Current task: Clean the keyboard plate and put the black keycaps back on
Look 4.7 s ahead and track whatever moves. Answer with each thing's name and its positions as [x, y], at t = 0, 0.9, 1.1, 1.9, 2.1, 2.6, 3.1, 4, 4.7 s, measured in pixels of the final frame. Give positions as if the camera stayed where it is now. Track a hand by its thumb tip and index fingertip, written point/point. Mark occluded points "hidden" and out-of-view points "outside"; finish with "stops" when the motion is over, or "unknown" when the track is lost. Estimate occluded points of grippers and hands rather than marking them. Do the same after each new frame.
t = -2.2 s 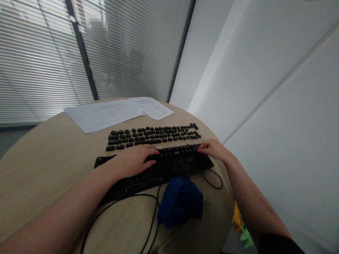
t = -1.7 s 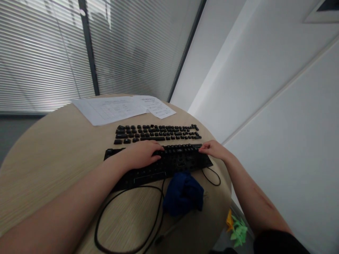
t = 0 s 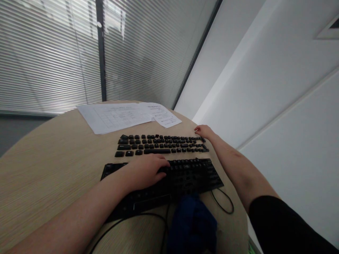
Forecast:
black keycap: [197, 132] [212, 162] stops
right hand: [196, 132]/[195, 130] [212, 163]/[210, 162] stops

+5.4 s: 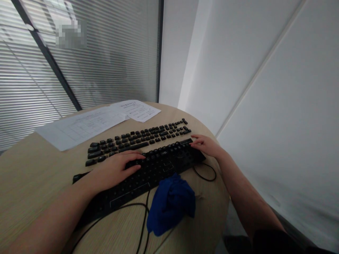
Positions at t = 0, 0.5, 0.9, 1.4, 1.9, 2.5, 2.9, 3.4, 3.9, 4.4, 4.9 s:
black keycap: [183, 120] [183, 120] [183, 120] [183, 120] [195, 137] [192, 140] [192, 141] [192, 141] [192, 141] [192, 142] hidden
right hand: [192, 145]/[190, 146] [192, 125]/[189, 123] [186, 118]/[187, 118] [183, 120]/[183, 118] [195, 135]/[198, 135] [192, 141]/[194, 142] [193, 141]/[194, 143] [193, 141]/[193, 144] [194, 142]/[197, 150] [201, 135]/[196, 137] [197, 139]/[192, 141]

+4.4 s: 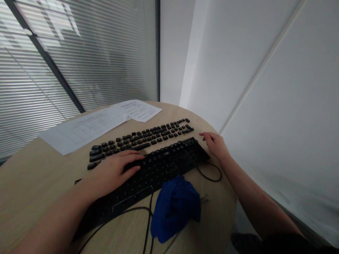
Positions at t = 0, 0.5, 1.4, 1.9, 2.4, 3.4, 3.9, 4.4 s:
black keycap: hidden [94, 152] [94, 152] [94, 152] [94, 152] [93, 151] [89, 152] [74, 153]

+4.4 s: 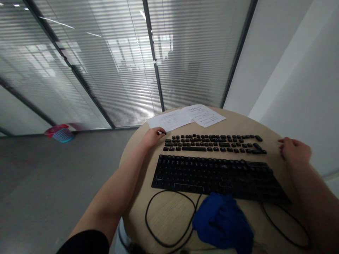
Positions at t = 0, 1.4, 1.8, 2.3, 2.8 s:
black keycap: [161, 133] [160, 165] stops
left hand: [164, 135]/[165, 134] [158, 168]/[161, 165] [159, 168]/[162, 165] stops

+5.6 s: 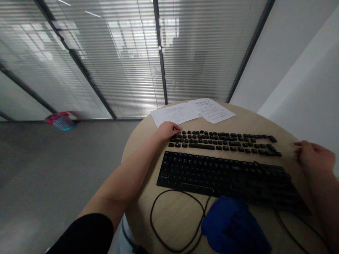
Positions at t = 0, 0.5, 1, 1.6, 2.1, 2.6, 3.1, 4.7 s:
black keycap: [179, 131] [177, 148] [175, 165] [175, 165] [175, 165] [175, 165] [174, 165] [171, 166]
left hand: [178, 132]/[180, 132] [176, 150]/[177, 149] [172, 166]/[173, 166] stops

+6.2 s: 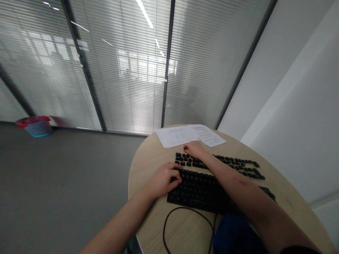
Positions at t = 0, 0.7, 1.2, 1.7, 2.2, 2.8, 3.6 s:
black keycap: [185, 150] [187, 177] [186, 181] stops
left hand: [180, 182]/[180, 183] [181, 182]/[182, 183] [182, 183]/[183, 183] [182, 185]/[182, 186] [178, 176]/[180, 175] [179, 177]/[182, 174] [174, 172]/[179, 173]
right hand: [185, 150]/[184, 150] [188, 181]/[187, 179] [187, 184]/[186, 182] stops

